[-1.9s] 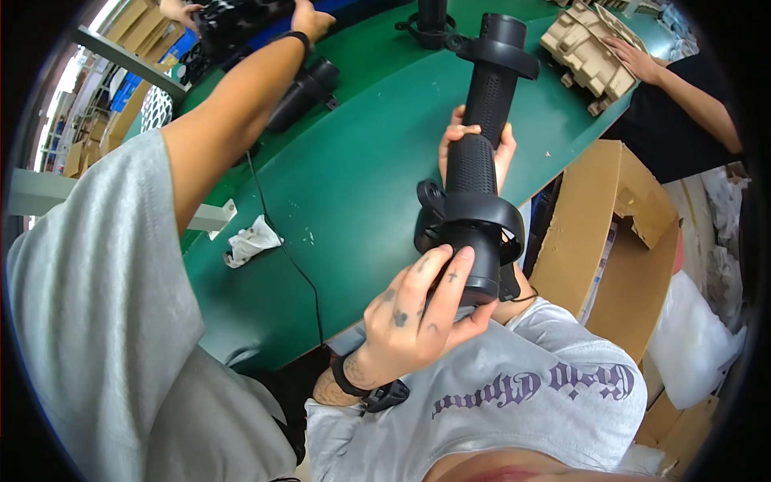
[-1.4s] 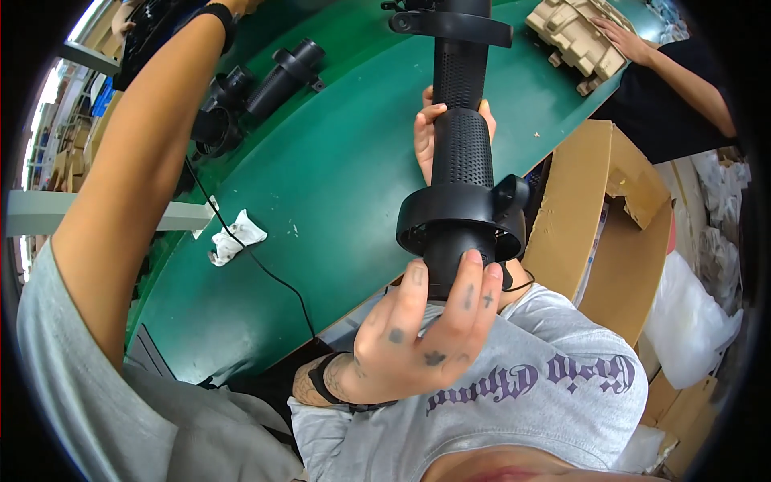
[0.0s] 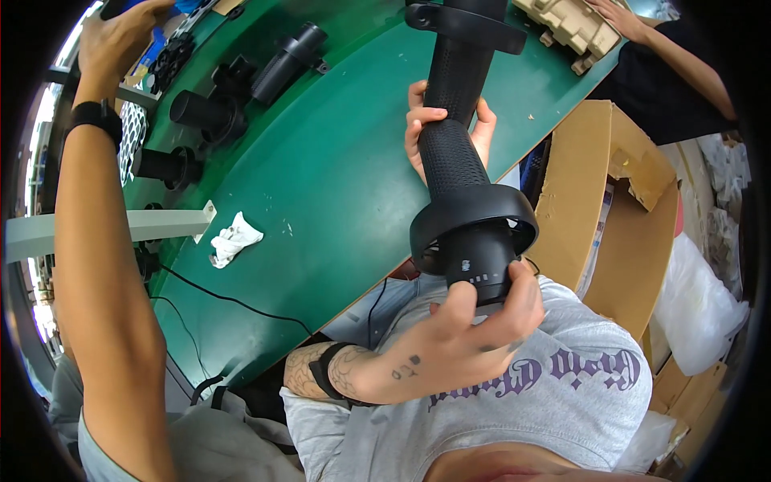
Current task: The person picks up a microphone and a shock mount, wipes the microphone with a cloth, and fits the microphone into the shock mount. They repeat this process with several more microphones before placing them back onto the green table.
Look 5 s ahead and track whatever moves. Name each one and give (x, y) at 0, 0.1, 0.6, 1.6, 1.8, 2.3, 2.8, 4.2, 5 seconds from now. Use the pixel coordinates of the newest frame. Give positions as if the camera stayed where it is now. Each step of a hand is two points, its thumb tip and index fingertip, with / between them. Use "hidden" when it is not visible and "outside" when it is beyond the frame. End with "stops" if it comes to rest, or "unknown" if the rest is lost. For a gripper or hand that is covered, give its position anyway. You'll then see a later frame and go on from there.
black microphone with shock mount: (467, 214) (474, 217) (467, 189) (545, 75) (545, 61) (521, 64) stops
black microphone with shock mount: (464, 46) (463, 48) (493, 24) (510, 25) (495, 26) stops
black microphone with shock mount: outside outside outside outside outside outside outside (445, 243) (445, 257)
black microphone with shock mount: (289, 63) (289, 63) (289, 63) (289, 63) (289, 63) (289, 63) (289, 63) (292, 221) (289, 243)
left hand: (446, 271)/(452, 262) (426, 252)/(430, 238) (489, 309)/(495, 311) (336, 261)/(345, 244) (338, 262)/(347, 245) (335, 263)/(338, 247) (328, 281)/(325, 273) (348, 260)/(279, 224) (336, 272)/(268, 265)
right hand: (479, 98)/(437, 77) (476, 97)/(434, 79) (527, 77)/(485, 67) (511, 13)/outside (546, 9)/(558, 7) outside outside (414, 149)/(364, 117) (384, 129)/(354, 156)

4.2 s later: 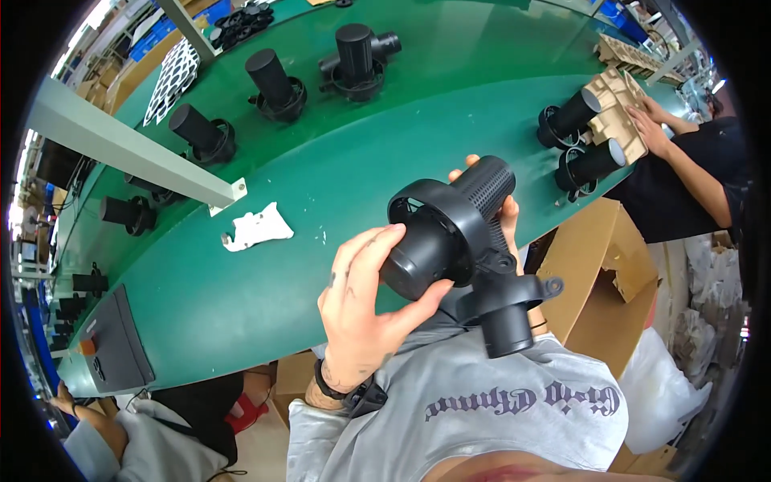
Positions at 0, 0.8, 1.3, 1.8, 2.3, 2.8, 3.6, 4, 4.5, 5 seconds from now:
black microphone with shock mount: (500, 292) (491, 305) (478, 301) (471, 304) (467, 305) (477, 312) (487, 329) (484, 332) (488, 343) (495, 339)
black microphone with shock mount: (448, 227) (434, 248) (436, 246) (430, 247) (430, 244) (440, 250) (446, 264) (445, 269) stops
left hand: (438, 285)/(395, 225) (439, 294)/(368, 267) (432, 295)/(401, 257) (420, 302)/(405, 258) (414, 295)/(401, 253) (434, 313)/(399, 269) (419, 341)/(443, 327) (416, 344)/(447, 350) (439, 353)/(473, 358) (456, 366)/(460, 364)
right hand: (517, 202)/(468, 156) (487, 174)/(443, 187) (478, 160)/(442, 176) (448, 179)/(426, 201) (442, 183)/(422, 208) (465, 174)/(434, 193) (488, 165)/(422, 187) (502, 184)/(426, 191) (497, 192)/(424, 179) (501, 206)/(421, 179)

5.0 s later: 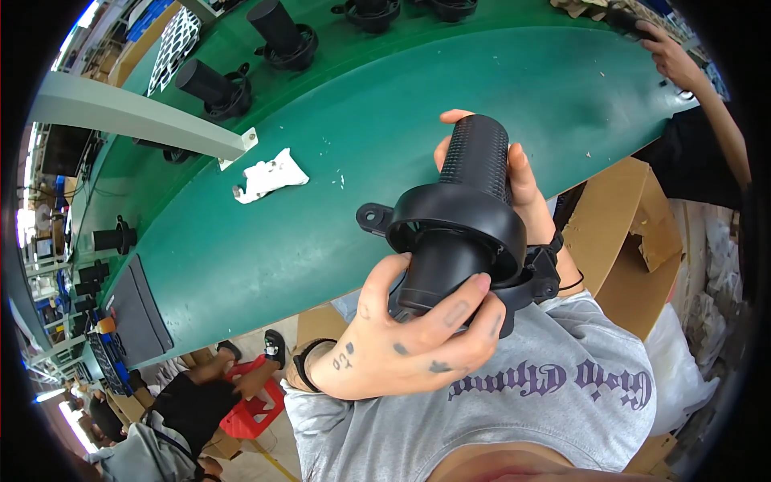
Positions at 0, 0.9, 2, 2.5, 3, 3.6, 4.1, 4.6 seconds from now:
black microphone with shock mount: (516, 295) hidden (478, 200) (489, 204) (495, 212) (516, 196) (618, 92) (632, 86)
black microphone with shock mount: (460, 219) (484, 243) (501, 52) (502, 53) (493, 59) (484, 97) (583, 56) (580, 43)
left hand: (472, 324)/(476, 322) (441, 328)/(460, 323) (453, 277)/(452, 232) (464, 272)/(513, 271) (483, 293)/(497, 305) (459, 287)/(494, 292) (353, 241)/(373, 216) (353, 241)/(368, 222)
right hand: (527, 148)/(439, 117) (534, 187)/(473, 117) (557, 95)/(517, 82) (554, 93)/(515, 83) (549, 100)/(504, 93) (561, 105)/(528, 82) (584, 46)/(594, 25) (632, 74)/(644, 68)

